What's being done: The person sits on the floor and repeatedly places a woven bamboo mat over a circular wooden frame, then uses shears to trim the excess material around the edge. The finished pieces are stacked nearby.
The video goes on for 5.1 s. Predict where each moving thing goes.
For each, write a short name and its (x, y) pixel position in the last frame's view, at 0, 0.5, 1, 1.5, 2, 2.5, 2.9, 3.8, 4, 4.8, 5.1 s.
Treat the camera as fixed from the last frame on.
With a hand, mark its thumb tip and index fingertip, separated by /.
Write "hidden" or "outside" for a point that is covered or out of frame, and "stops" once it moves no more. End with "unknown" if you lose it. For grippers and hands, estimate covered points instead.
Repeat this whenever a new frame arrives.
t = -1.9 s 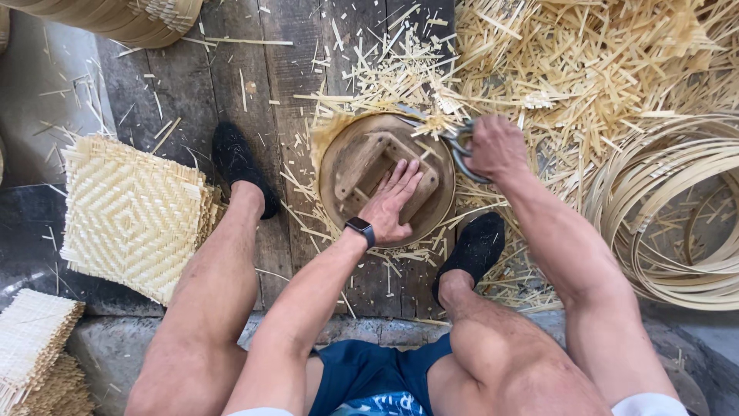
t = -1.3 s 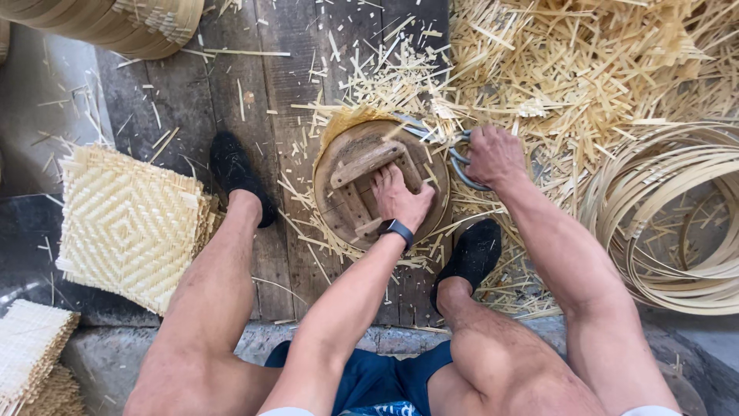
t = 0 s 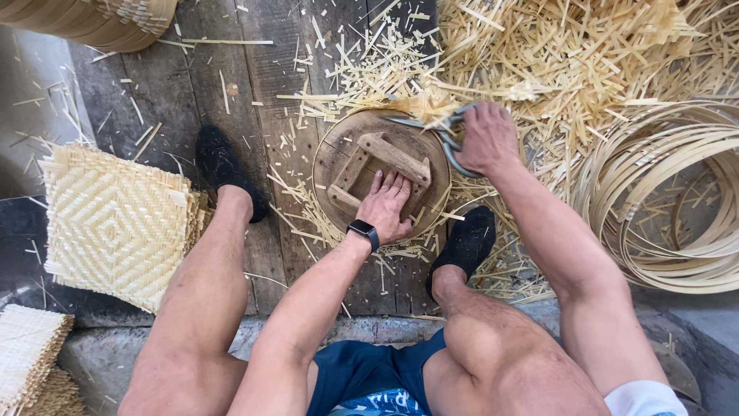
large metal shears: (445, 131) (446, 132) (527, 107) (540, 108) stops
round wooden mold: (381, 176) (387, 180) (390, 177) (392, 178) (392, 178) (398, 177) (391, 156) (427, 169) (441, 181) (418, 169) (418, 169)
round woven bamboo tray: (381, 176) (386, 180) (390, 177) (394, 181) (387, 177) (398, 176) (391, 156) (413, 148) (381, 121) (364, 148) (376, 152)
left hand: (408, 222)/(407, 176) (392, 234)/(410, 192) (396, 222)/(406, 207) (417, 111)/(406, 114) (358, 121)/(351, 126) (331, 155)/(326, 155) (382, 226)/(379, 225) (385, 216)/(365, 168) (351, 179)/(333, 144) (294, 117)/(292, 134) (454, 191)/(435, 150)
right hand: (455, 139)/(475, 118) (464, 145)/(481, 131) (517, 134)/(543, 132) (447, 166)/(453, 168) (450, 189)/(455, 189) (464, 182)/(465, 177) (455, 181)/(457, 178) (473, 135)/(424, 125) (526, 169)/(465, 149) (477, 215)/(475, 211) (478, 208)/(481, 213)

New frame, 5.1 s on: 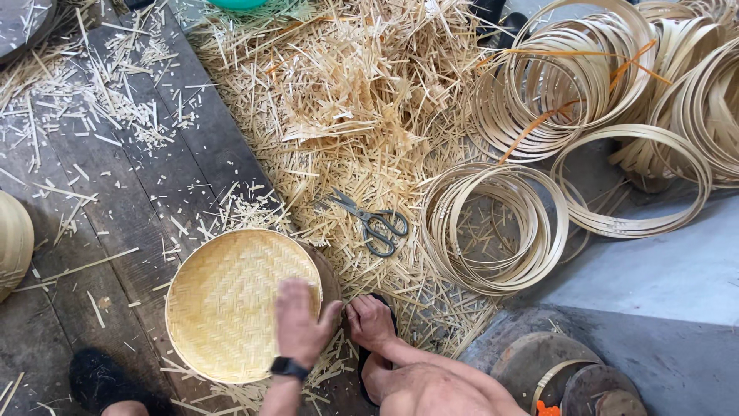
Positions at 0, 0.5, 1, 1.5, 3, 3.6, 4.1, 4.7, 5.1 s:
round woven bamboo tray: (242, 305) (263, 259) outside outside hidden hidden hidden hidden hidden
square woven bamboo mat: outside outside outside outside outside outside (78, 375) (291, 299) (283, 299)
left hand: (320, 303)/(292, 281) (258, 341)/(275, 315) outside outside outside outside outside (241, 342)/(230, 347) (238, 342)/(226, 347)
right hand: (349, 307)/(355, 309) (348, 303)/(352, 304) (356, 315)/(360, 315) (355, 309)/(353, 302) (354, 300)/(366, 303) (354, 307)/(359, 305) (353, 274)/(346, 281) (344, 280)/(347, 274) (304, 324)/(293, 290)

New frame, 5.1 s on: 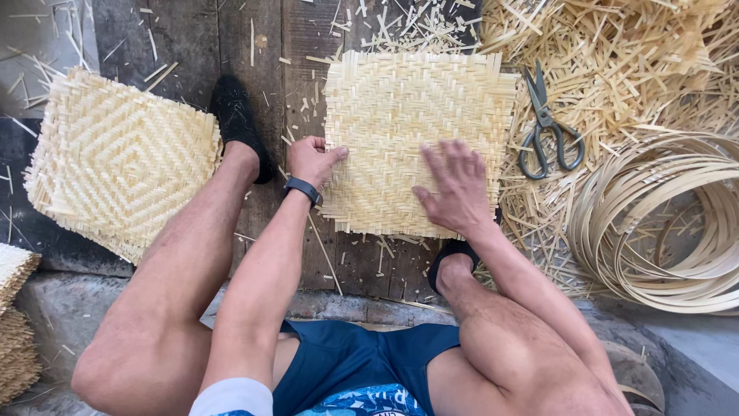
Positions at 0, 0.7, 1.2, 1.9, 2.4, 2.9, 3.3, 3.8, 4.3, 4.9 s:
square woven bamboo mat: (416, 144) (414, 134) (400, 128) (411, 138) stops
thin bamboo hoop: hidden hidden (714, 213) outside outside (577, 69) (473, 110) (433, 92) (410, 131) (412, 134)
left hand: (343, 150)/(329, 146) (345, 146)/(332, 143) (335, 136)/(323, 126) (335, 102)/(291, 78) (361, 102)/(323, 77) (317, 8)/(377, 61) (263, 16)/(289, 80) (288, 62)/(311, 89) (332, 125)/(325, 118) (337, 134)/(330, 121)
right hand: (422, 186)/(437, 145) (410, 189)/(417, 148) (589, 174)/(632, 167) (666, 255)/(675, 258) outside (490, 259)/(517, 233) outside (583, 98)/(583, 60) (489, 139)/(497, 126) (486, 141)/(493, 133)

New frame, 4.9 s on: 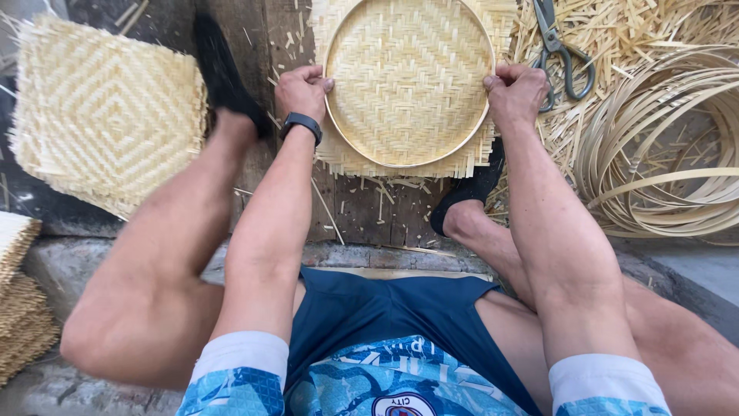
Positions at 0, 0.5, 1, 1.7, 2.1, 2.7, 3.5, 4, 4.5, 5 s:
round wooden mold: hidden hidden hidden hidden hidden hidden hidden hidden (423, 51) (408, 100)
square woven bamboo mat: (410, 79) (410, 79) (410, 79) (416, 53) (413, 67) (412, 84) (413, 99) (409, 94) (419, 85) (407, 98)
thin bamboo hoop: (410, 79) (410, 81) (407, 84) (416, 68) (413, 80) (411, 89) (412, 103) (408, 97) (419, 85) (407, 101)
left hand: (329, 84)/(320, 70) (330, 87)/(322, 72) (330, 88)/(323, 84) outside outside outside/(398, 4) (347, 23)/(344, 27) (316, 65)/(319, 84) (277, 53)/(317, 46) (381, 101)/(333, 85)
right hand: (491, 80)/(498, 71) (493, 84)/(500, 77) (485, 89)/(493, 81) (370, 150)/(374, 105) outside outside/(471, 38) (549, 6)/(546, 24) (530, 113)/(535, 113) (553, 55)/(519, 58) (442, 100)/(464, 51)

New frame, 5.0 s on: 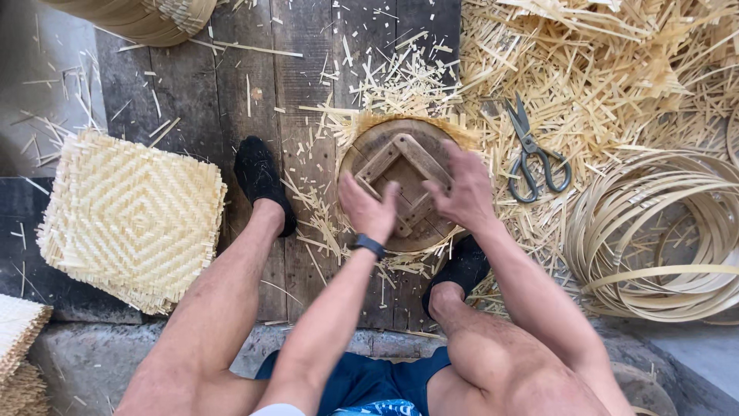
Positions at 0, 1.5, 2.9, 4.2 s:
large metal shears: (530, 147) (473, 196) (474, 169) (451, 155)
square woven bamboo mat: (403, 183) (395, 183) (390, 191) (391, 195)
left hand: (380, 185)/(338, 171) (431, 209)/(434, 166) (411, 234)/(424, 189) (396, 248)/(413, 206)
right hand: (433, 186)/(449, 147) (474, 210)/(495, 209) (481, 175)/(499, 175) (469, 168)/(483, 156)

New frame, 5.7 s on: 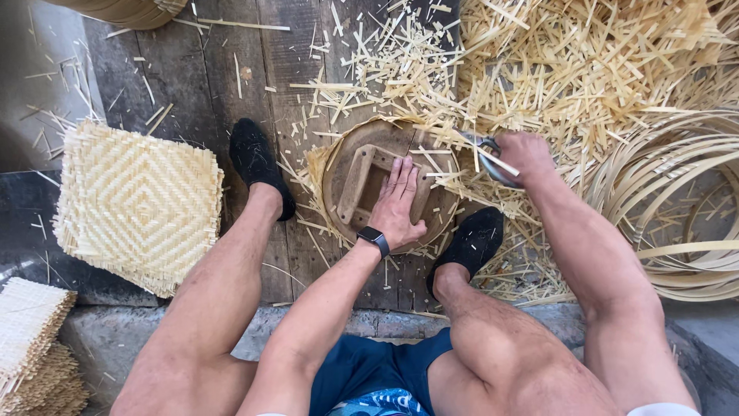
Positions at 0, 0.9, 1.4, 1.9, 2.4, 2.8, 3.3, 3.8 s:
large metal shears: (485, 150) (480, 136) (469, 151) (474, 148) (468, 142) (474, 145) (475, 147) (537, 106)
left hand: (422, 225)/(413, 167) (397, 232)/(419, 183) (411, 216)/(390, 175) (421, 221)/(399, 171) (406, 234)/(408, 181) (387, 239)/(410, 194) (371, 240)/(407, 205) (391, 170)/(394, 164)
right hand: (496, 162)/(501, 157) (488, 154)/(510, 138) (480, 155)/(494, 152) (483, 149)/(496, 139) (470, 151)/(490, 134) (479, 153)/(501, 133) (483, 162)/(504, 143) (525, 138)/(549, 130)

